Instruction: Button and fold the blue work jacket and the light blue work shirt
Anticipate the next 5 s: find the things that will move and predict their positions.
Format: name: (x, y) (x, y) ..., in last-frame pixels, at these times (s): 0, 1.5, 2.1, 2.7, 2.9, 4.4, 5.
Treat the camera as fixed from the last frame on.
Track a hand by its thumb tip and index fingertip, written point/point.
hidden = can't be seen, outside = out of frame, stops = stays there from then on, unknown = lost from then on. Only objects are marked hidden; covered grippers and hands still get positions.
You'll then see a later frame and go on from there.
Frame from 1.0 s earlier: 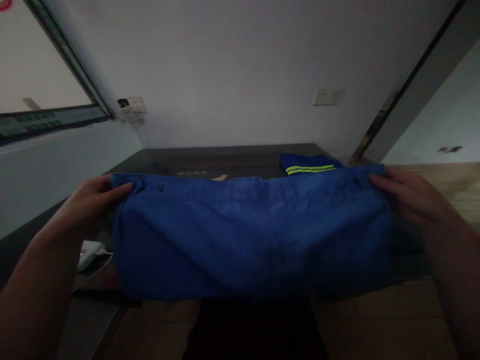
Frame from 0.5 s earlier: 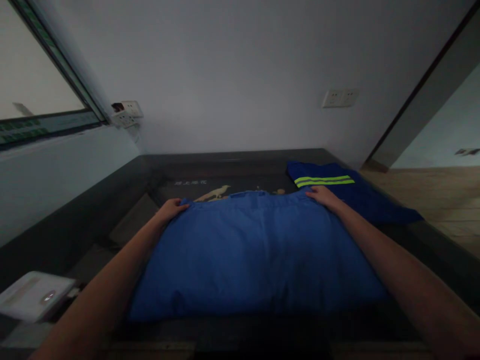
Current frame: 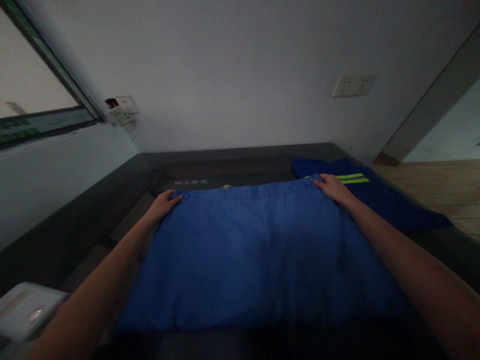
light blue work shirt: (259, 255) (257, 257) (257, 257) (267, 254) (267, 255) (228, 253) (259, 258)
left hand: (186, 199)/(181, 201) (237, 208)/(239, 196) (181, 205)/(182, 201) (185, 221)/(174, 226) (183, 217)/(180, 224) (144, 204)/(147, 198) (263, 192)/(266, 189)
right hand: (313, 183)/(312, 187) (265, 205)/(263, 194) (267, 203)/(266, 192) (188, 326)/(190, 312) outside/(155, 339) (101, 319)/(79, 322) (312, 279)/(295, 261)

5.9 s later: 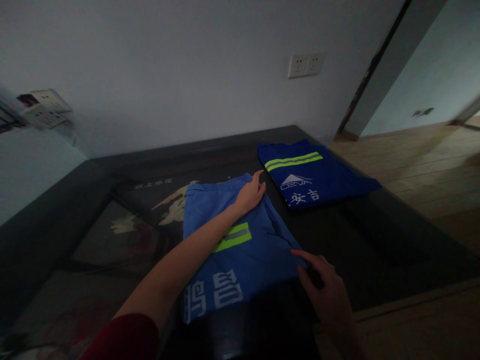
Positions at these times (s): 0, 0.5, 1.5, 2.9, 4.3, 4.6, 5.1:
left hand: (263, 184)/(263, 172) (254, 186)/(254, 175) (212, 230)/(221, 220) (198, 301)/(221, 279) (221, 307)/(231, 264) (219, 302)/(227, 263) (201, 211)/(200, 197)
right hand: (298, 264)/(291, 252) (304, 260)/(296, 249) (260, 244)/(251, 228) (258, 232)/(253, 217) (298, 255)/(302, 254) (294, 252)/(294, 252) (215, 295)/(208, 273)

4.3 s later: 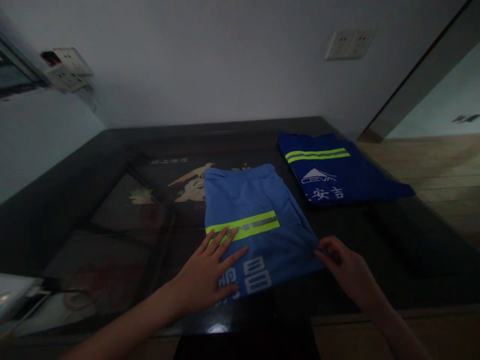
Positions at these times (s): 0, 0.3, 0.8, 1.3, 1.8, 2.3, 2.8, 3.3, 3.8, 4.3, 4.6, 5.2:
left hand: (236, 286)/(248, 248) (234, 281)/(245, 247) (220, 194)/(219, 179) (223, 188)/(221, 174) (224, 178)/(222, 170) (233, 206)/(236, 191) (240, 210)/(244, 193) (222, 182)/(225, 174) (224, 183)/(225, 171) (255, 216)/(262, 200) (267, 198)/(272, 190) (286, 182)/(280, 182)
right hand: (317, 250)/(320, 250) (315, 246)/(313, 246) (236, 274)/(228, 254) (203, 295)/(193, 258) (203, 293)/(193, 259) (248, 204)/(247, 188) (263, 195)/(265, 181) (266, 179)/(270, 180) (272, 179)/(273, 180) (294, 215)/(307, 229) (296, 232)/(305, 235) (300, 232)/(304, 232)

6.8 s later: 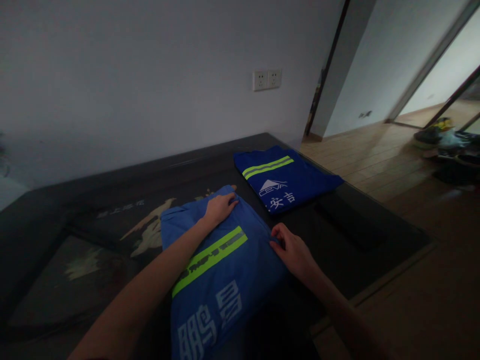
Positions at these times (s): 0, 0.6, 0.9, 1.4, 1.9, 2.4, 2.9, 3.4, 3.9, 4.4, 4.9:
left hand: (237, 202)/(234, 200) (234, 216)/(242, 205) (240, 218)/(249, 205) (210, 210)/(216, 202) (187, 230)/(191, 214) (212, 286)/(222, 258) (218, 329)/(233, 291) (221, 356)/(234, 295) (218, 327)/(231, 287) (221, 335)/(238, 294) (233, 332)/(249, 285)
right hand: (273, 242)/(271, 238) (238, 254)/(236, 232) unknown

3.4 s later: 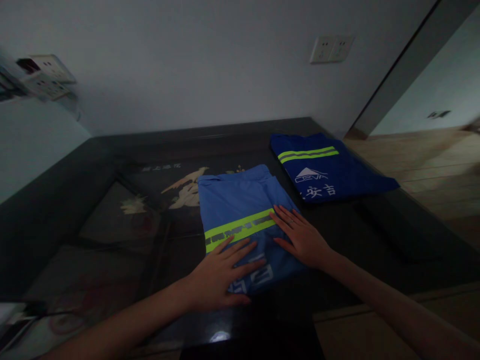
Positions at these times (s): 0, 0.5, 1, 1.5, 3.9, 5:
light blue work shirt: (246, 222) (246, 222) (246, 222) (246, 222) (253, 205) (255, 183)
left hand: (248, 306)/(264, 263) (246, 283)/(262, 256) (248, 290)/(268, 263) (257, 292)/(278, 259) (221, 164)/(227, 161) (223, 149)/(229, 146)
right hand: (275, 239)/(269, 214) (276, 279)/(273, 278) (285, 267)/(278, 256) (280, 247)/(270, 221) (306, 204)/(290, 179) (308, 185)/(294, 154)

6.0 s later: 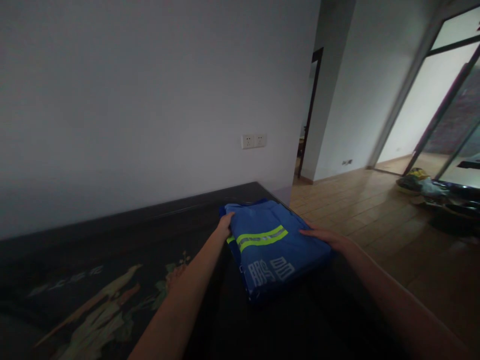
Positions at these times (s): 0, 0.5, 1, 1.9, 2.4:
left hand: (237, 214)/(235, 213) (229, 216)/(226, 213) (229, 216)/(221, 204) (271, 253)/(271, 240) (280, 283)/(281, 263)
right hand: (299, 234)/(294, 221) (294, 231)/(288, 218) (305, 236)/(300, 220) (271, 223)/(270, 215) (291, 240)/(288, 228)

